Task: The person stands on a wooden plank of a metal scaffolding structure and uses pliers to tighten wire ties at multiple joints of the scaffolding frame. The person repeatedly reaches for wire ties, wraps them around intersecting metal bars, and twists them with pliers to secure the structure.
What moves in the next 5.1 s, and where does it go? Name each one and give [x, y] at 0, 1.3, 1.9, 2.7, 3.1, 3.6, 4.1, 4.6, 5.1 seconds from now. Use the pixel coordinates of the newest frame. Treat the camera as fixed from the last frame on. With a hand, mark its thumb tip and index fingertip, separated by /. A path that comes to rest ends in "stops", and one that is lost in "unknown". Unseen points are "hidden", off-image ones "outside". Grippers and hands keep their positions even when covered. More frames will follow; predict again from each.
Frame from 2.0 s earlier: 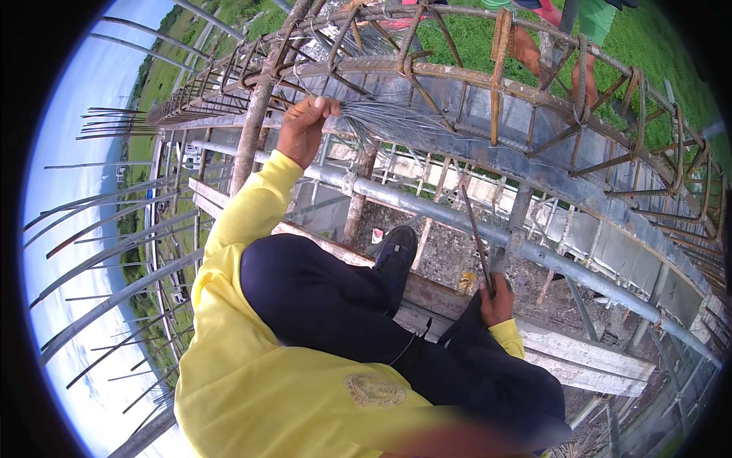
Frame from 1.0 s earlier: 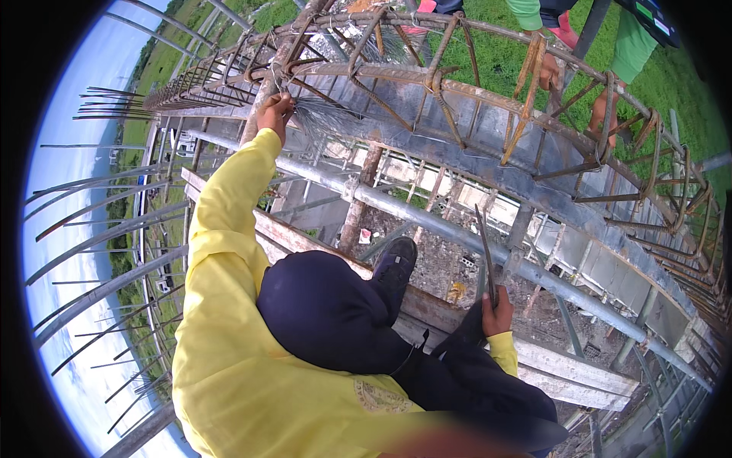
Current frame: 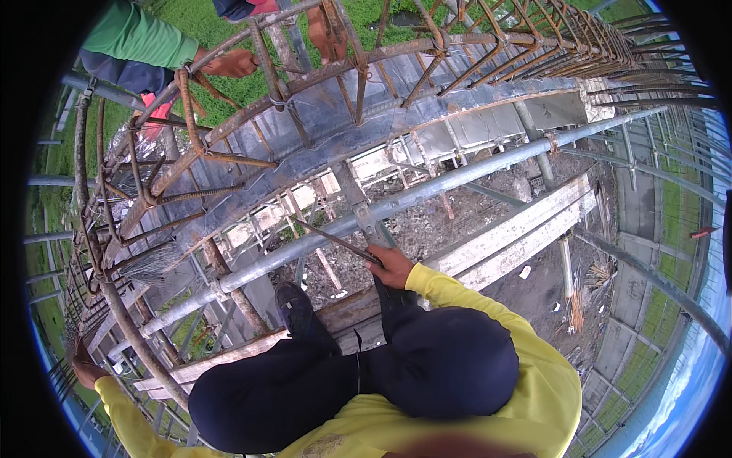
metal wire-twisting hook with loop handle: [349, 246] [382, 202] [372, 222] [357, 260] [369, 225] [393, 238] [378, 220] [351, 218] [329, 219]
thin tie wire: hidden [371, 243] [371, 256] [351, 271] [359, 264] [359, 255] [316, 256] [259, 175] [254, 175]
left hand: [75, 352]/[77, 339] [361, 259]/[367, 235] [367, 268]/[364, 274] [337, 285]/[337, 289] [334, 273]/[336, 264] [356, 268]/[360, 260] [309, 255]/[312, 258] [261, 177]/[264, 185] [254, 173]/[258, 179]
right hand: [367, 267]/[369, 256] [377, 248]/[369, 243] [382, 254]/[374, 247] [388, 267]/[377, 261] [377, 268]/[379, 273] [384, 253]/[375, 255] [371, 247]/[366, 238] [366, 241]/[360, 242] [341, 223]/[335, 232]

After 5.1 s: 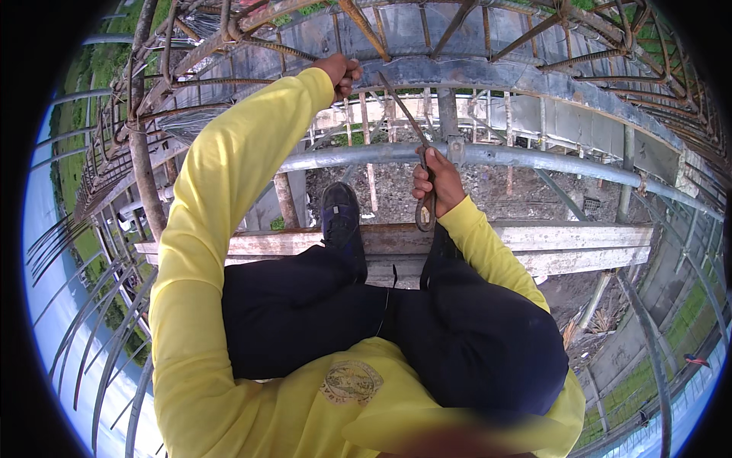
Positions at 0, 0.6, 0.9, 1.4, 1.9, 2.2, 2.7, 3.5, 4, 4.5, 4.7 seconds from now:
metal wire-twisting hook with loop handle: [421, 137] [410, 140] [410, 142] [403, 145] [399, 143] [396, 142] [370, 149] [421, 127] [405, 132] [378, 143] [383, 148]
left hand: [356, 60]/[358, 68] [355, 59]/[358, 68] [355, 60]/[359, 68] [354, 59]/[360, 72] [363, 79]/[368, 89] [367, 77]/[379, 80] [357, 69]/[373, 83] [366, 72]/[367, 81] [358, 71]/[376, 73] stops
right hand: [432, 147]/[421, 153] [420, 150]/[406, 154] [419, 152]/[405, 156] [406, 159]/[401, 169] [403, 157]/[401, 167] [379, 168]/[387, 166] [379, 187]/[381, 169] [421, 165]/[429, 161] [413, 172]/[420, 159] [400, 192]/[402, 161] [402, 174]/[377, 170]

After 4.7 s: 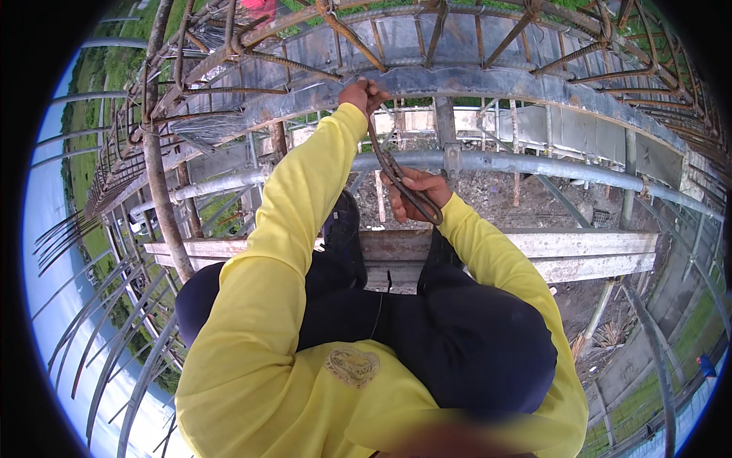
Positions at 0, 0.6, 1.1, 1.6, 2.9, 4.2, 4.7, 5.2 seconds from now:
metal wire-twisting hook with loop handle: [379, 155] [420, 127] [430, 120] [419, 139] [442, 114] [396, 195] [394, 182] [421, 167]
thin tie wire: hidden hidden hidden hidden hidden [181, 142] [178, 128] [173, 99]
left hand: [361, 79]/[371, 83] [371, 80]/[368, 83] [370, 83]/[372, 87] [366, 86]/[373, 87] [388, 113]/[387, 94] [191, 136]/[190, 137] [120, 156]/[119, 156] [170, 123]/[170, 126]
right hand: [396, 179]/[373, 176] [440, 175]/[443, 175] [450, 165]/[452, 162] [416, 182]/[423, 177] [467, 144]/[469, 136] [435, 215]/[439, 209] [433, 210]/[439, 205] [445, 204]/[458, 207]

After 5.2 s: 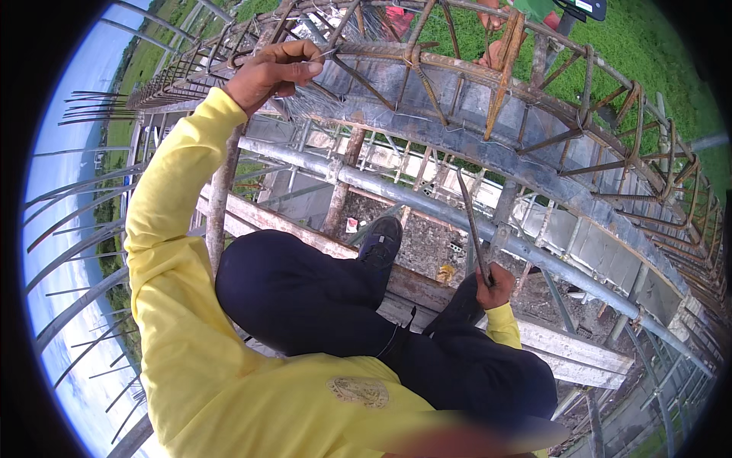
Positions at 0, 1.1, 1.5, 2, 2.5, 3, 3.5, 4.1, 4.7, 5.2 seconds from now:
metal wire-twisting hook with loop handle: [474, 232] [517, 237] [529, 241] [480, 234] [515, 237] [480, 241] [506, 260] [558, 257] [539, 253] [538, 249]
thin tie wire: [325, 54] [455, 293] [484, 274] [474, 267] [466, 271] [464, 264] [482, 264] [479, 266] [526, 179] [534, 159]
left hand: [309, 74]/[305, 76] [480, 272]/[473, 280] [477, 277]/[467, 280] [468, 268]/[469, 263] [460, 271]/[471, 256] [444, 269]/[447, 260] [471, 245]/[474, 240] [490, 263]/[487, 267] [517, 191]/[516, 193] [536, 162]/[532, 170]
right hand: [479, 271]/[489, 279] [490, 272]/[488, 267] [499, 272]/[497, 268] [482, 277]/[483, 272] [499, 276]/[502, 272] [488, 291]/[489, 282] [491, 287]/[481, 286] [534, 268]/[528, 261] [526, 272]/[523, 264] [528, 263]/[525, 258]

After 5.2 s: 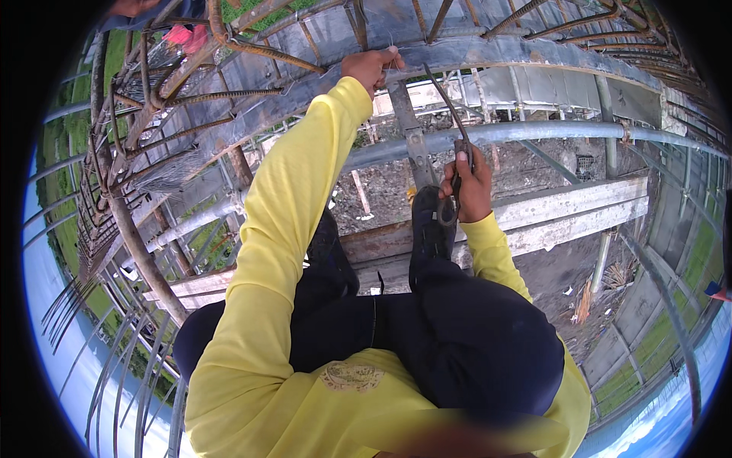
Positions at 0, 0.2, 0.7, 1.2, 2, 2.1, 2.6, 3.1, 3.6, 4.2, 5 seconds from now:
metal wire-twisting hook with loop handle: [462, 132] [460, 126] [450, 130] [444, 133] [427, 138] [426, 140] [429, 142] [437, 138] [441, 121] [416, 145] [463, 127]
thin tie wire: [392, 48] [396, 51] [389, 57] [384, 53] [381, 61] [388, 63] [396, 59] [397, 58] [401, 59] [397, 52] [408, 55]
left hand: [396, 50]/[399, 59] [398, 49]/[401, 57] [394, 50]/[397, 58] [387, 42]/[389, 42] [382, 52]/[385, 61] [388, 55]/[393, 64] [398, 68]/[401, 76] [400, 69]/[406, 77] [399, 65]/[415, 68] [396, 54]/[415, 70] [415, 63]/[424, 61]
right hand: [460, 152]/[455, 149] [461, 144]/[452, 141] [455, 143]/[443, 142] [454, 146]/[438, 145] [422, 160]/[421, 167] [423, 160]/[422, 169] [438, 167]/[445, 174] [434, 170]/[437, 169] [439, 167]/[449, 144] [437, 177]/[411, 178] [474, 165]/[468, 158]

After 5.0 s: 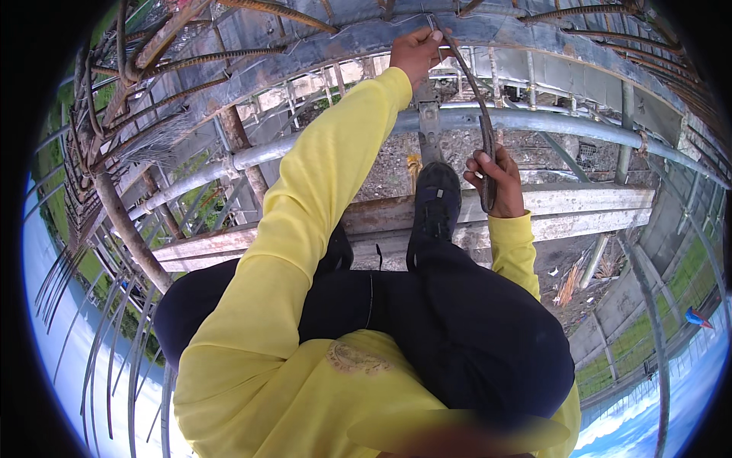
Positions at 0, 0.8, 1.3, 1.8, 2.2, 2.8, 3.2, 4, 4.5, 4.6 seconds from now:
metal wire-twisting hook with loop handle: [483, 109] [460, 101] [470, 105] [457, 110] [474, 103] [488, 87] [454, 128] [550, 160] stops
left hand: [439, 32]/[449, 32] [436, 33]/[448, 31] [436, 35]/[445, 32] [431, 21]/[438, 25] [432, 28]/[437, 30] [438, 16]/outside [443, 16]/[425, 2] [435, 11]/outside stops
right hand: [490, 151]/[483, 142] [438, 157]/[443, 150] [455, 160]/[452, 172] [472, 172]/[477, 162] [502, 146]/[514, 138] [519, 123]/[535, 116] [484, 151]/[498, 142] [526, 189]/[535, 202] [528, 183]/[534, 199] [528, 183]/[534, 199]

